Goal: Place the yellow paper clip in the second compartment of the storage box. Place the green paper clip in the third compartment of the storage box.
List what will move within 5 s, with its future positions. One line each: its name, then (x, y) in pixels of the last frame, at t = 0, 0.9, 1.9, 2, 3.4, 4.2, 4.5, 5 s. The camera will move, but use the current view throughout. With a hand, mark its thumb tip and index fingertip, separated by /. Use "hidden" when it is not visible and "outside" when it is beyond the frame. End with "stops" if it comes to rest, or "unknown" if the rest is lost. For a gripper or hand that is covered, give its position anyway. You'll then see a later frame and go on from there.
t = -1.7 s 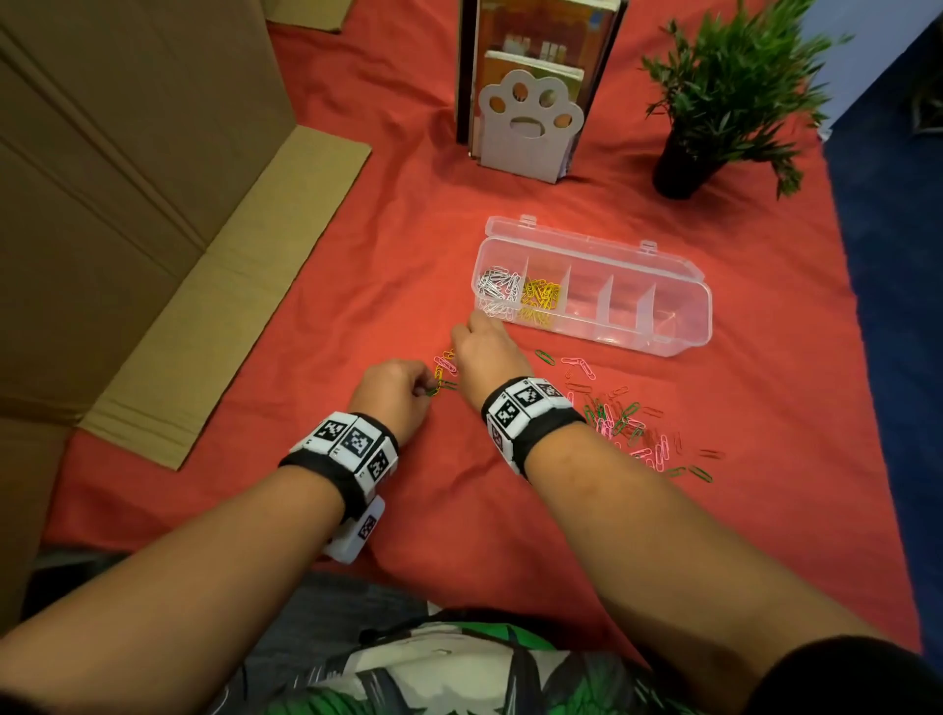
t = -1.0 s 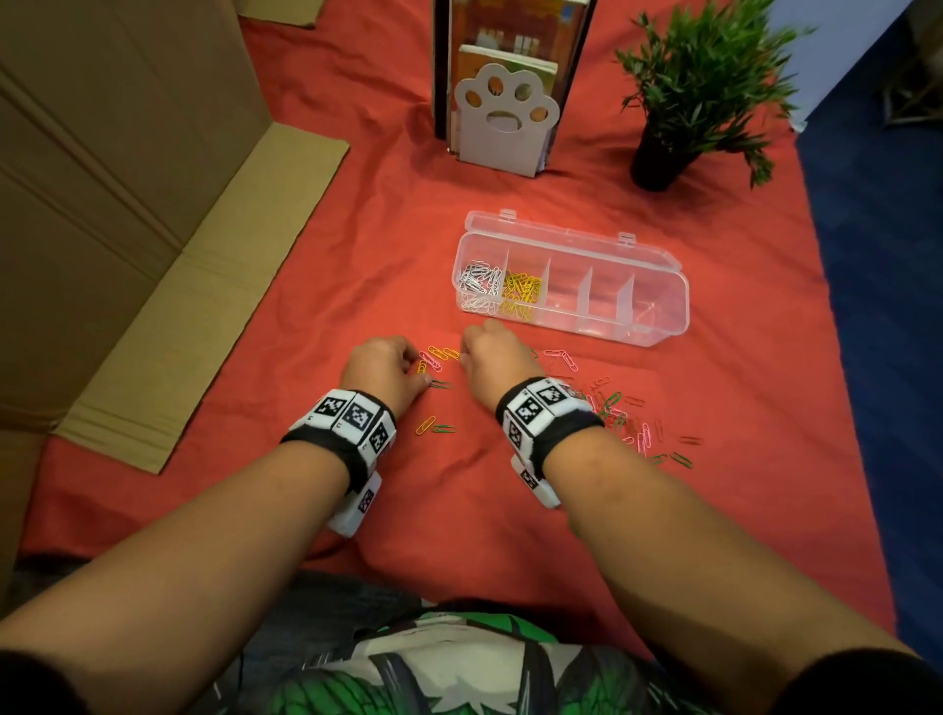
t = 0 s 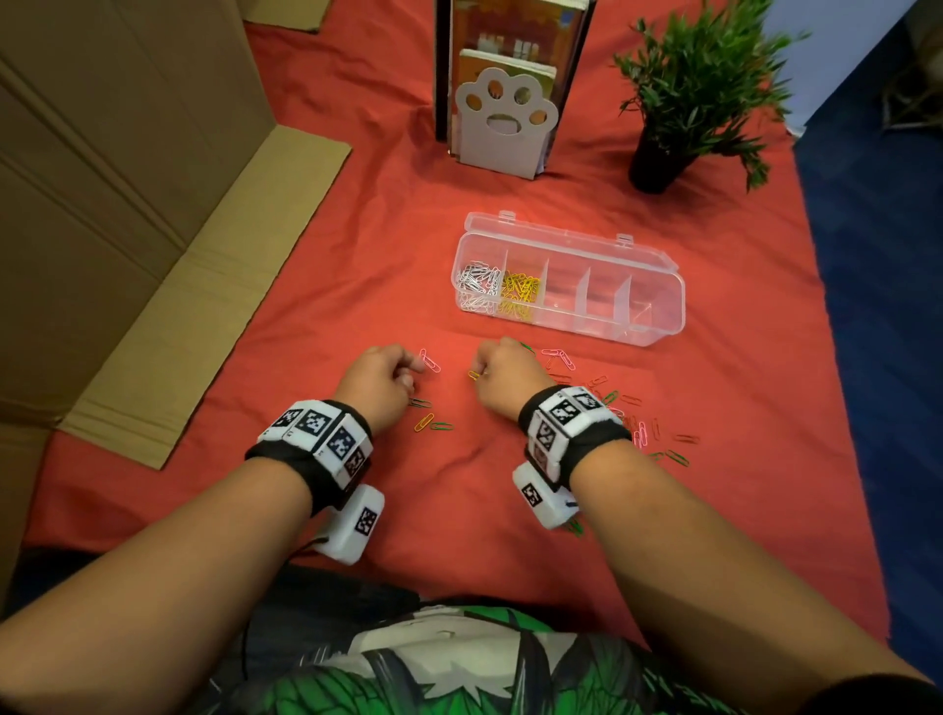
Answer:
yellow paper clip: (424, 422) (492, 403) (512, 358) (514, 354) hidden hidden hidden hidden
left hand: (397, 378)/(418, 372) (483, 410)/(503, 401) (537, 399)/(545, 397) (532, 347)/(544, 336) (455, 432)/(461, 422) (518, 471)/(521, 472) (515, 452)/(516, 453) (518, 380)/(527, 401)
right hand: (488, 377)/(476, 371) (674, 443)/(654, 416) (619, 430)/(608, 425) (637, 404)/(617, 389) (567, 510)/(581, 497) (576, 485)/(560, 471) (574, 480)/(564, 477) (582, 437)/(585, 441)

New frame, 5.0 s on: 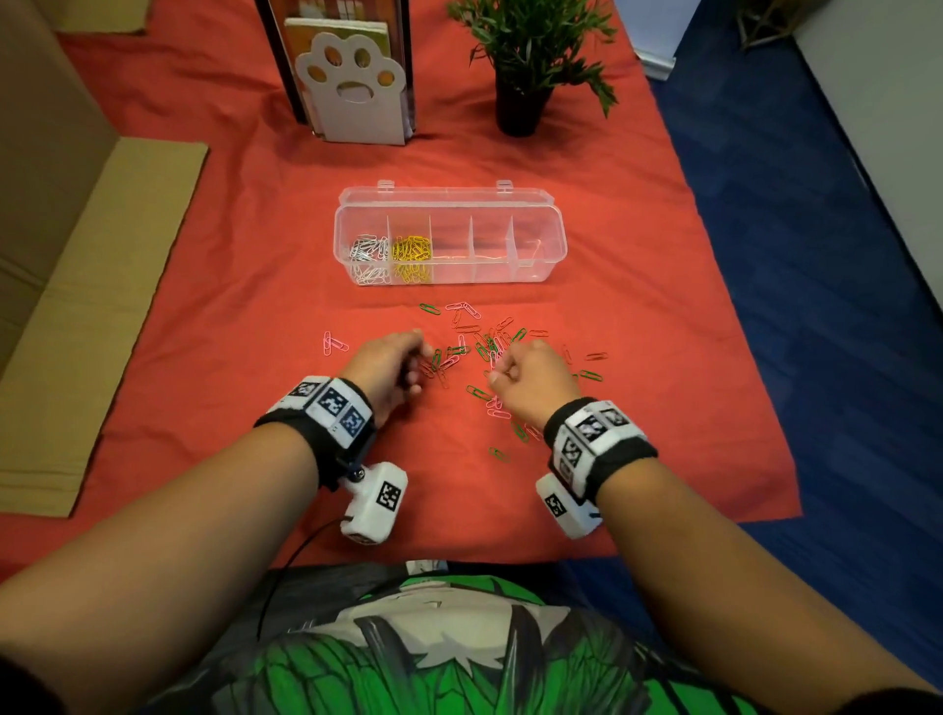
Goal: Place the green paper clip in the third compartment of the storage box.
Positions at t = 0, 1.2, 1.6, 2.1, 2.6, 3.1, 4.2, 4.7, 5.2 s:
bunch of green paper clips: hidden hidden (328, 363) (368, 370) (408, 377) (447, 384) hidden (488, 400) hidden
bunch of green paper clips: hidden hidden hidden hidden (503, 320) hidden hidden (574, 393) hidden
left hand: (420, 335)/(431, 352) (409, 343)/(414, 335) (326, 341)/(338, 332) (337, 381)/(334, 371) (358, 354)/(364, 349) (459, 357)/(475, 357) (495, 388)/(491, 383) (489, 400)/(504, 384) (504, 457)/(493, 451)
right hand: (495, 375)/(499, 378) (463, 339)/(458, 340) (443, 319)/(436, 311) (437, 306)/(429, 298) (508, 331)/(491, 317) (562, 361)/(548, 359) (534, 396)/(533, 384) (565, 374)/(557, 376) (527, 423)/(520, 401)

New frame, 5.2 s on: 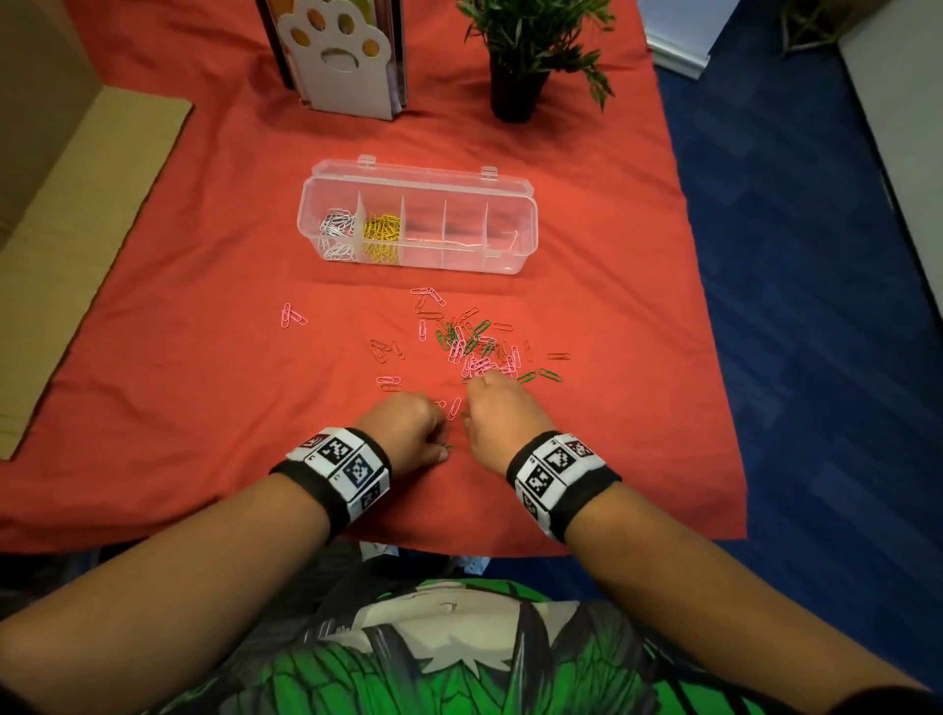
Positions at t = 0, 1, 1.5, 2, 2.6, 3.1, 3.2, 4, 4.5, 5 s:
bunch of green paper clips: hidden hidden hidden (421, 364) (411, 217) (411, 225) (411, 225) hidden hidden hidden
bunch of green paper clips: hidden hidden hidden hidden (526, 285) (426, 208) (411, 223) hidden hidden hidden
left hand: (447, 448)/(438, 441) (474, 377)/(470, 368) (448, 367)/(449, 374) (429, 337)/(448, 335) (415, 187)/(416, 179) (356, 277)/(364, 267) (350, 293)/(359, 275) (440, 350)/(459, 337) (419, 352)/(416, 351) (405, 323)/(424, 313)
right hand: (475, 416)/(472, 394) (545, 374)/(556, 363) (526, 379)/(534, 364) (542, 376)/(539, 361) (521, 265)/(502, 262) (439, 198)/(422, 175) (439, 202)/(427, 176) (490, 351)/(500, 343) (497, 354)/(495, 352) (517, 334)/(500, 336)

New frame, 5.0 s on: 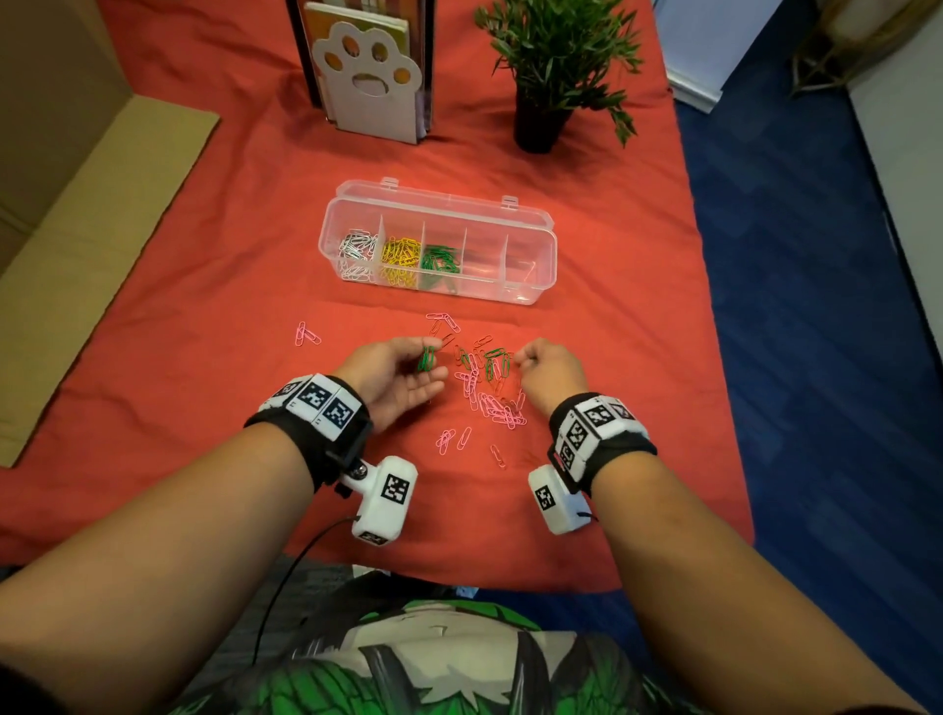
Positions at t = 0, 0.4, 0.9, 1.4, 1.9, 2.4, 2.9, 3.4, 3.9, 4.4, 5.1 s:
small bunch of green paper clips: (426, 360) hidden hidden hidden hidden hidden hidden hidden (423, 248) hidden hidden
small bunch of green paper clips: hidden hidden (493, 352) (516, 348) (543, 342) hidden hidden hidden (526, 336) (511, 241) hidden
left hand: (420, 350)/(441, 341) (460, 353)/(460, 359) (455, 365)/(448, 360) (445, 374)/(442, 364) (420, 379)/(429, 371) (427, 352)/(429, 368) (497, 369)/(492, 357) (486, 358)/(477, 363) (437, 232)/(444, 228) (373, 279)/(376, 263) (330, 262)/(330, 228)
right hand: (531, 365)/(513, 365) (514, 361)/(522, 344) (510, 352)/(495, 342) (506, 359)/(491, 350) (542, 340)/(539, 341) (524, 368)/(517, 365) (513, 387)/(506, 362) (513, 375)/(528, 365) (521, 318)/(500, 310) (508, 253)/(478, 239) (459, 248)/(436, 244)

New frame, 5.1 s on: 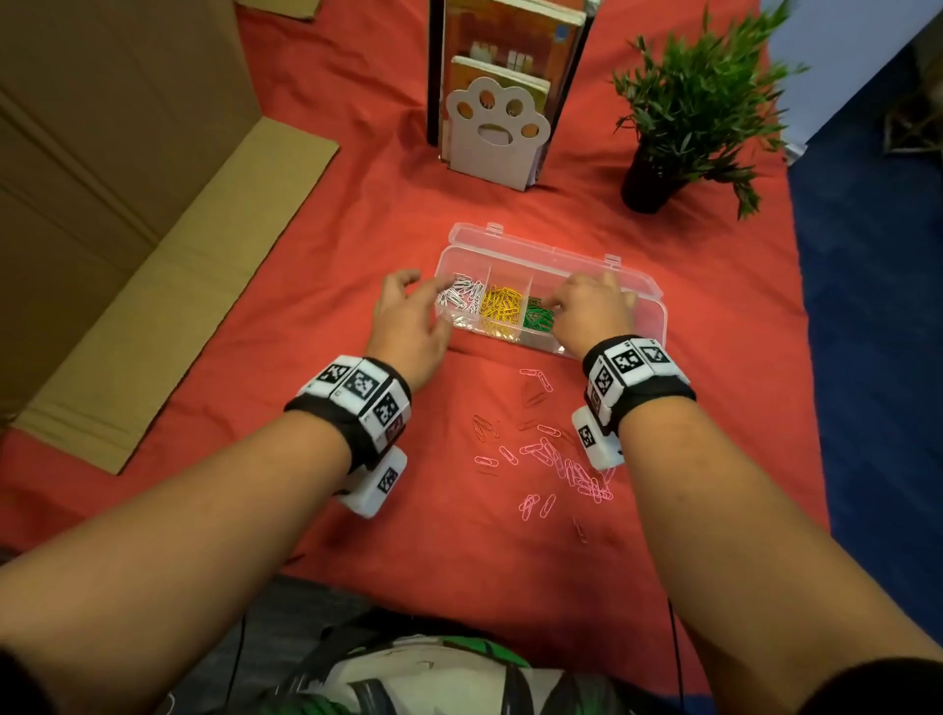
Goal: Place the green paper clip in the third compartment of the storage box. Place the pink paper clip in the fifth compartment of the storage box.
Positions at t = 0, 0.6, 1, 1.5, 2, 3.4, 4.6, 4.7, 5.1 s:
bunch of pink paper clips: hidden hidden hidden hidden hidden (587, 462) (599, 493) (623, 496) (604, 496)
left hand: (445, 316)/(448, 281) (452, 302)/(454, 299) (453, 307)/(457, 292) (493, 440)/(497, 429) (549, 521)/(530, 499) (492, 455)/(497, 458) (502, 449)/(524, 457) (500, 445)/(522, 456) (554, 507)/(549, 492)
right hand: (569, 312)/(543, 303) (572, 321)/(539, 302) (624, 345)/(593, 323) (657, 436)/(633, 431) (603, 499)/(618, 497) (584, 466)/(589, 471) (595, 478)/(594, 477) (616, 482)/(608, 473) (613, 495)/(615, 498)

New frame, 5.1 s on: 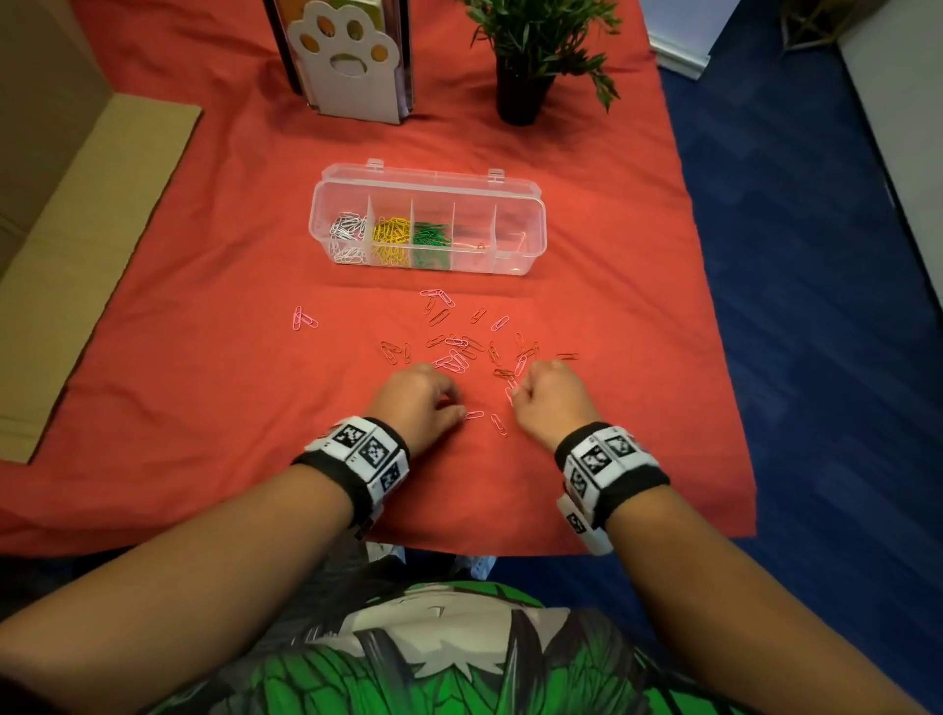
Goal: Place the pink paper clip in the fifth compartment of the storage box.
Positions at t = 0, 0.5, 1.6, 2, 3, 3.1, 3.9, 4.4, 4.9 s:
bunch of pink paper clips: (431, 381) (464, 393) (437, 381) (425, 376) hidden hidden hidden hidden hidden
bunch of pink paper clips: (514, 389) (515, 383) (557, 387) hidden hidden hidden hidden (519, 391) (563, 348)
left hand: (464, 405)/(460, 394) (463, 398)/(455, 403) (441, 362)/(434, 363) (425, 367)/(433, 370) (450, 403)/(444, 417) (437, 395)/(445, 403) (457, 377)/(452, 372) (450, 373)/(443, 374) (474, 258)/(467, 275)
right hand: (521, 386)/(525, 389) (531, 380)/(520, 384) (546, 369)/(530, 360) (520, 357)/(539, 354) (491, 422)/(507, 402) (496, 417)/(499, 406) (522, 401)/(515, 393) (513, 395)/(509, 399) (544, 348)/(548, 339)

